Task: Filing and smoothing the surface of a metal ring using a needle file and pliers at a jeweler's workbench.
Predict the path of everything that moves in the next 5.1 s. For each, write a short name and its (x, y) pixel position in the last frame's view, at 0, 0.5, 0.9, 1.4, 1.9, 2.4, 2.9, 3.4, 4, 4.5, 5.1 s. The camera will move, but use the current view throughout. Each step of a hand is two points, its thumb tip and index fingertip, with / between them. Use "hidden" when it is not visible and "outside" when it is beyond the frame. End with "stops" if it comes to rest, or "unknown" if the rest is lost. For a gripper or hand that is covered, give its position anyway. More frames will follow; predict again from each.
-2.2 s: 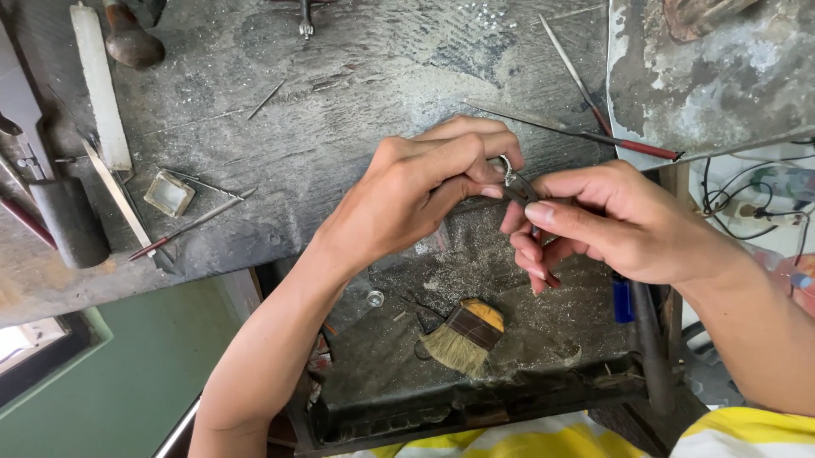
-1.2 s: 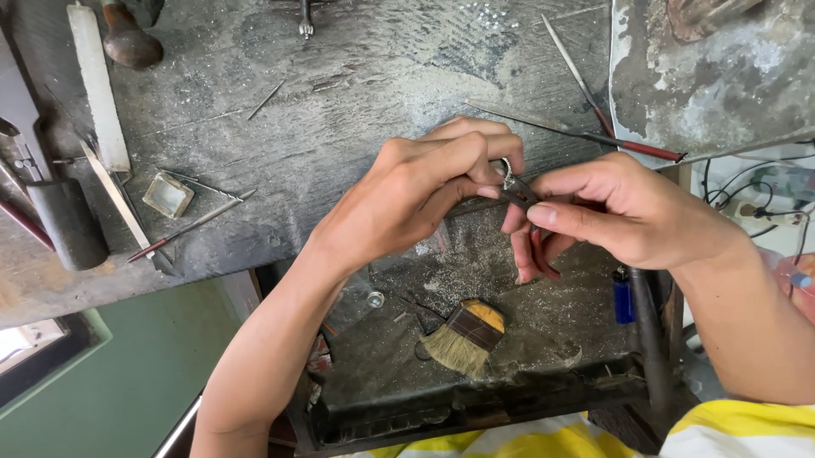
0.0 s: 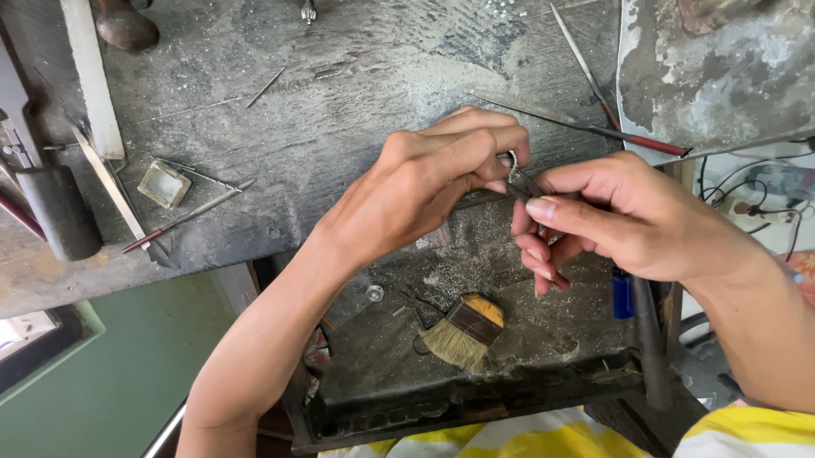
silver ring: (507, 162) (507, 160) (508, 161) (508, 170) (509, 171) (510, 163) (507, 165) (504, 166) (507, 161) (510, 160) (526, 147)
red-handled pliers: (535, 200) (536, 199) (536, 203) (552, 209) (584, 172) (574, 170) (590, 189) (555, 194) (549, 196) (558, 192) (533, 199)
left hand: (499, 161)/(492, 173) (495, 160)/(512, 162) (504, 170)/(515, 156) (532, 187)/(513, 165) (537, 188)/(505, 140) (523, 191)/(491, 79) (517, 186)/(491, 82) (517, 189)/(498, 118) (516, 185)/(498, 154) (518, 185)/(491, 161) (510, 164)/(482, 166)
right hand: (531, 216)/(523, 249) (532, 216)/(524, 250) (535, 216)/(517, 246) (547, 218)/(516, 227) (532, 181)/(537, 150) (515, 176)/(529, 152) (563, 201)/(533, 177) (553, 195)/(514, 210) (552, 197)/(512, 219) (559, 192)/(523, 225) (547, 191)/(489, 218)

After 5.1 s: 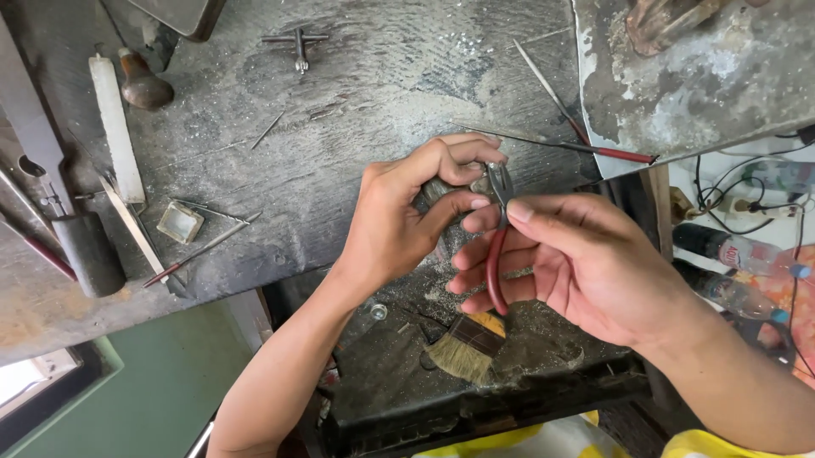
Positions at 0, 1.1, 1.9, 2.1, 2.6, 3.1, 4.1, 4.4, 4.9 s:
silver ring: (493, 172) (496, 171) (493, 172) (493, 171) (488, 184) stops
red-handled pliers: (504, 216) (496, 215) (493, 217) (491, 217) (534, 225) (533, 220) (524, 213) (520, 217) (513, 218)
left hand: (482, 187)/(455, 191) (477, 184)/(454, 189) (471, 186)/(450, 196) (472, 186)/(453, 194) (483, 191)/(488, 175) (471, 182)/(498, 165) (476, 192)/(489, 178) (476, 185)/(475, 195) (458, 177)/(468, 197)
right hand: (516, 208)/(468, 235) (504, 206)/(476, 229) (496, 201)/(474, 232) (496, 204)/(467, 229) (531, 233)/(491, 228) (530, 228)/(490, 229) (525, 227)/(510, 254) (516, 230)/(512, 261) (506, 234)/(515, 266)

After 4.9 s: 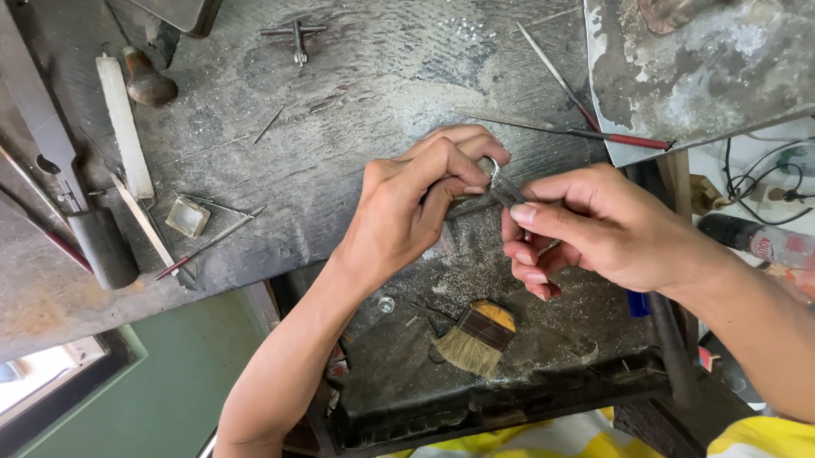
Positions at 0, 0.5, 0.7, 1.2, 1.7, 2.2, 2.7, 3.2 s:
red-handled pliers: (520, 207) (517, 210) (516, 211) (521, 217) (512, 209) (501, 205) (488, 205) (492, 209)
left hand: (460, 165)/(470, 185) (465, 163)/(470, 185) (465, 164)/(471, 186) (470, 174)/(471, 190) (467, 160)/(470, 157) (467, 166)/(496, 149) (464, 169)/(459, 176) (463, 171)/(465, 167)
right hand: (512, 224)/(522, 257) (509, 223)/(519, 258) (509, 225)/(515, 258) (514, 225)/(504, 254) (514, 217)/(474, 226) (502, 212)/(465, 224) (485, 210)/(460, 232) (493, 220)/(458, 225)

